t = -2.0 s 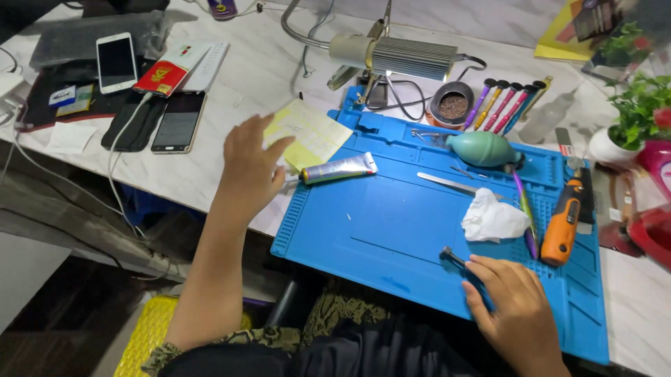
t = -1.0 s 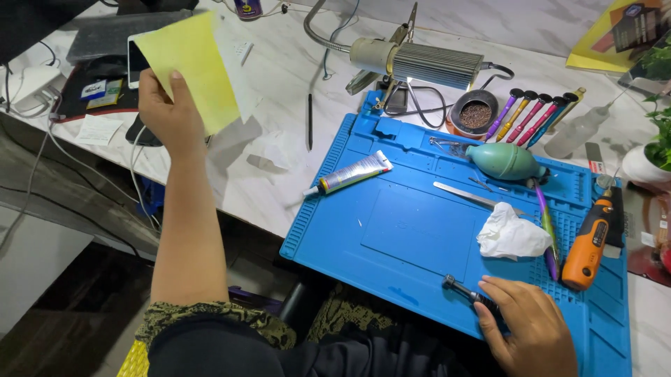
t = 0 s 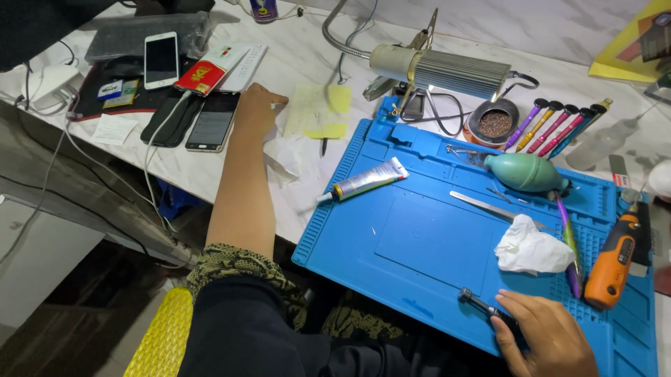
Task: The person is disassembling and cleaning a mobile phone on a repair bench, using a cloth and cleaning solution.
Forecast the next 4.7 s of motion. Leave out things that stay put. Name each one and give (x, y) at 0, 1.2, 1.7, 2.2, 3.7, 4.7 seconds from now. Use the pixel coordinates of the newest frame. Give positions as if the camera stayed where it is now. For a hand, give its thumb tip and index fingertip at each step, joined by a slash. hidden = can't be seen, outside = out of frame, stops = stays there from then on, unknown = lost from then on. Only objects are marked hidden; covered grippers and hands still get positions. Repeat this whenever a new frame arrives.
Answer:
black pry stick: (324, 146) (324, 146) (354, 119) (392, 131) (450, 169) (450, 169)
thin white wipe sheet: (285, 159) (285, 159) (313, 172) (380, 150) (461, 224) outside
crumpled white tissue: (532, 248) (532, 248) (532, 248) (532, 248) (532, 248) outside
left hand: (264, 105)/(283, 96) (299, 117)/(301, 109) (326, 138)/(334, 137) (372, 166)/(373, 163) (439, 218)/(441, 203) (323, 139)/(337, 132)
right hand: (495, 318)/(496, 294) (497, 319)/(501, 296) (501, 322)/(506, 303) (503, 321)/(508, 302) (460, 251)/(463, 212) outside

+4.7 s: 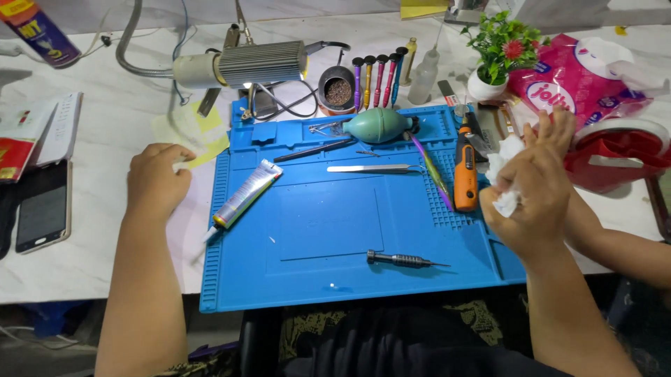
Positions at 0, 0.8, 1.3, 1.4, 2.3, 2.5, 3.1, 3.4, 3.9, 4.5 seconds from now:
crumpled white tissue: (506, 191) (470, 218) hidden hidden hidden hidden hidden (470, 39) hidden hidden
silver glue tube: (246, 195) (283, 174) (384, 167) (381, 167) (369, 170) (369, 172) (370, 172) (368, 172) (368, 173) (362, 165)
blade case with red label: (449, 94) (449, 94) (449, 94) (449, 94) hidden hidden hidden (462, 46) (400, 193) (400, 193)
left hand: (177, 172)/(191, 158) (273, 210)/(276, 171) (369, 194)/(381, 158) (368, 194)/(371, 154) (352, 183)/(353, 145) (351, 184)/(354, 146) (352, 186)/(356, 149) (353, 186)/(356, 148) (361, 201)/(371, 162) (377, 233)/(389, 205)
right hand: (499, 184)/(504, 189) (462, 210)/(453, 199) (475, 136)/(473, 131) (470, 133)/(472, 124) (439, 82)/(438, 87) (448, 86)/(445, 88) (451, 85)/(445, 83) (465, 46)/(472, 36) (508, 104)/(511, 99) (507, 85)/(519, 81)

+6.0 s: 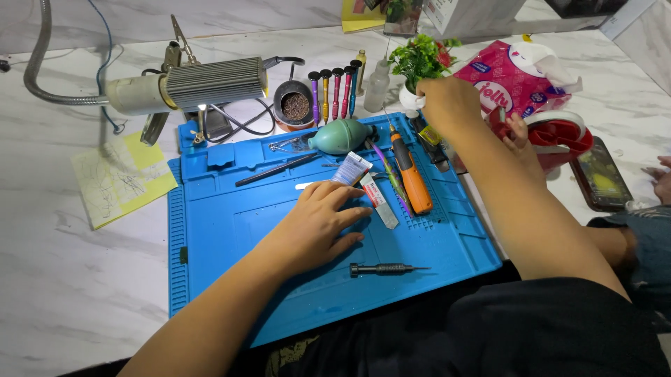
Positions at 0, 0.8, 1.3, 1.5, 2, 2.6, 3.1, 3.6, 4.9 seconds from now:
crumpled white tissue: (419, 103) (296, 201) (303, 216) (298, 202) (300, 219) (297, 209) (297, 212) (304, 218) hidden
small artificial plant in white pot: (419, 68) (419, 68) (426, 54) (427, 51) (417, 67) (410, 84) (413, 76) stops
yellow wrapper scrap: (429, 134) (298, 163) (300, 179) (284, 171) (296, 176) (297, 182) (300, 183) hidden (290, 172)
phone screen panel with metal back: (458, 148) (458, 148) (458, 148) (458, 148) (458, 148) (458, 148) (458, 148) (456, 151) (481, 112)
left hand: (360, 236)/(367, 214) (269, 152)/(307, 171) (322, 171)/(313, 168) (296, 156)/(303, 180) (306, 159)/(312, 171) (289, 151)/(313, 172) (299, 155)/(307, 175) (296, 153)/(309, 175) (308, 160)/(320, 169)
right hand: (423, 104)/(422, 99) (306, 207)/(284, 180) (363, 56)/(351, 50) (370, 53)/(362, 65) (363, 92)/(372, 77) (387, 77)/(377, 67) (397, 70)/(373, 36) (464, 139)/(457, 140) (487, 89)/(495, 75)

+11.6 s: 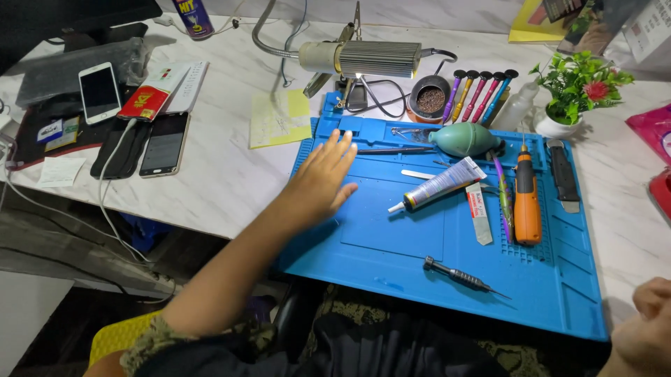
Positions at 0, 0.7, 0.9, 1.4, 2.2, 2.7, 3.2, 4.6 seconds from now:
left hand: (356, 190)/(358, 149) (363, 156)/(360, 138) (366, 149)/(360, 134) (318, 112)/(330, 102) (330, 137)/(332, 142) (320, 151)/(329, 154) (306, 129)/(285, 109) (204, 210)/(206, 203)

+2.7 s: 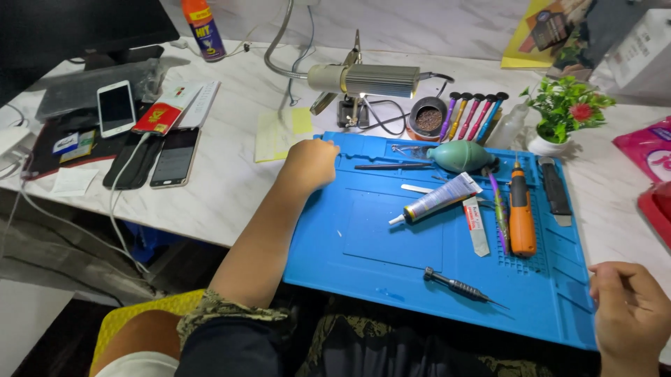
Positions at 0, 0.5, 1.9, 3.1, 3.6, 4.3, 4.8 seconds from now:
left hand: (317, 162)/(326, 165) (304, 141)/(285, 123) (205, 216)/(207, 210) (322, 121)/(317, 129) (340, 128)/(344, 120) (332, 121)/(334, 123) (337, 137)/(336, 118)
right hand: (605, 263)/(590, 270) (603, 262)/(591, 268) (594, 259)/(586, 263) (539, 249)/(531, 241) (406, 135)/(408, 121) (403, 132)/(410, 124) (459, 236)/(455, 214)

